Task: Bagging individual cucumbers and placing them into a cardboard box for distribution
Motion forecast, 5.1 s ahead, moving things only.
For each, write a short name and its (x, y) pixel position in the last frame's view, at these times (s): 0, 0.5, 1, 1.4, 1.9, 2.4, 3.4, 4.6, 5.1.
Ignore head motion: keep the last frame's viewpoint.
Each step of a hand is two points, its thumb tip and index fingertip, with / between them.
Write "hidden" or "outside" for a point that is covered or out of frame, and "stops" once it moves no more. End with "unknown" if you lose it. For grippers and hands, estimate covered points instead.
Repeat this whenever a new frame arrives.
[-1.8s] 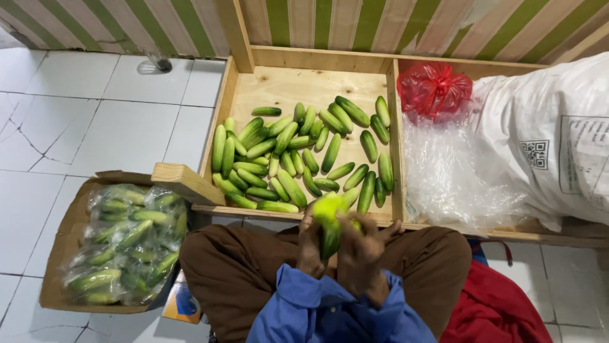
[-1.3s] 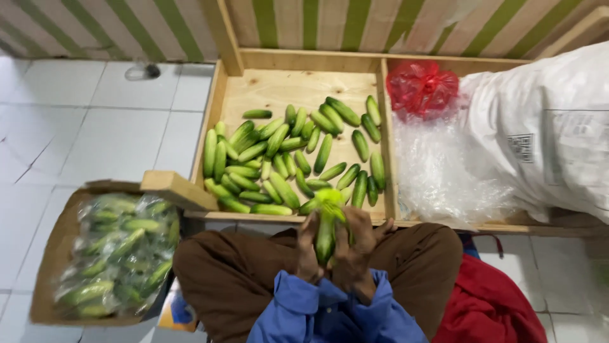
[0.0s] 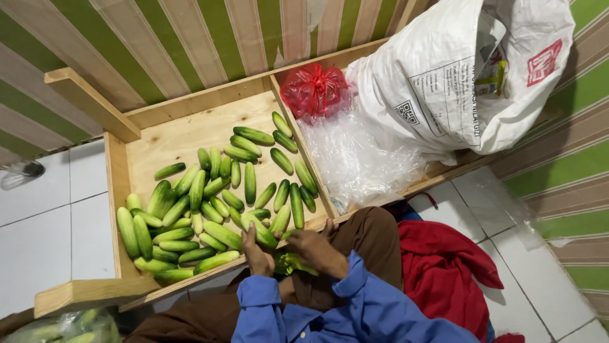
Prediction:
pale green cucumber: (259, 231) (285, 221) (299, 213) (297, 213) (245, 226) (232, 248) (227, 258) (255, 246) (268, 231)
small clear plastic bag: hidden hidden (374, 163) (372, 156) (281, 206) (258, 228) (250, 231) (223, 230) (237, 247)
left hand: (251, 222)/(254, 221) (281, 207)/(286, 213) (296, 201)/(299, 208) (293, 203)/(300, 204) (233, 225)/(254, 209) (226, 246)/(235, 231) (220, 258)/(226, 237) (222, 245)/(206, 241) (241, 250)/(224, 247)
right hand: (293, 250)/(286, 241) (370, 173)/(375, 159) (375, 164)/(376, 164) (379, 154)/(376, 146) (311, 226)/(305, 219) (271, 241)/(270, 213) (257, 220)/(258, 217) (261, 262)/(253, 251) (253, 259)/(268, 235)

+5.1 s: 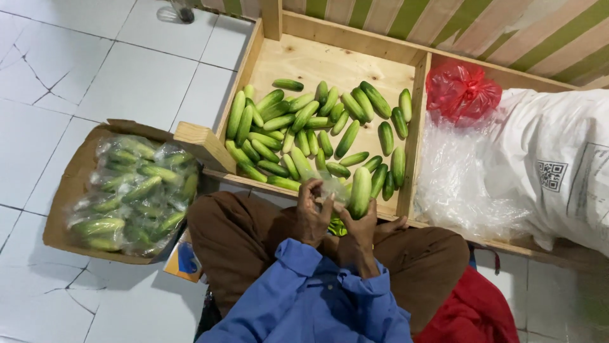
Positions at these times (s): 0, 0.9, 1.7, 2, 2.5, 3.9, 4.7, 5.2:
pale green cucumber: (360, 192) (351, 216) (333, 218) (336, 218) (337, 218) (358, 205) (351, 211) (346, 220)
small clear plastic bag: (328, 188) (331, 175) (334, 190) (334, 192) (334, 199) (356, 203) (351, 207) (358, 209)
left hand: (334, 193)/(320, 181) (345, 190)/(341, 191) (326, 211)/(329, 203) (326, 216)/(330, 208) (323, 218)/(328, 209) (358, 201)/(348, 193) (361, 194)/(358, 189) (361, 204)/(363, 191)
right hand: (334, 206)/(356, 196) (346, 231)/(365, 207) (343, 219)/(344, 214) (346, 222)/(352, 215) (352, 226)/(353, 207) (372, 198)/(377, 194) (363, 204)/(374, 188) (369, 202)/(375, 200)

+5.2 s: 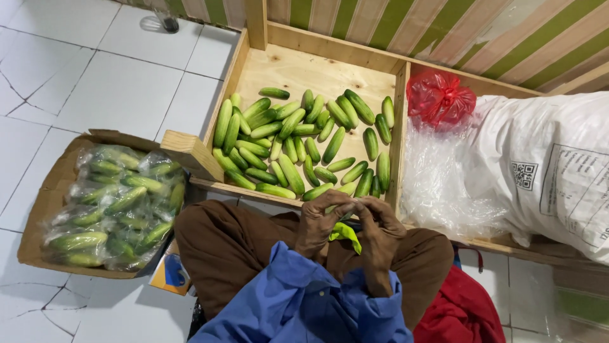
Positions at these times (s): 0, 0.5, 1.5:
pale green cucumber: (336, 221) (331, 230) (330, 236)
small clear plastic bag: (346, 210) (334, 229) (332, 232)
left hand: (350, 205)/(351, 192) (356, 205)/(348, 198) (336, 203)/(340, 213)
right hand: (357, 203)/(363, 200) (344, 220)/(353, 209) (365, 209)/(366, 191)

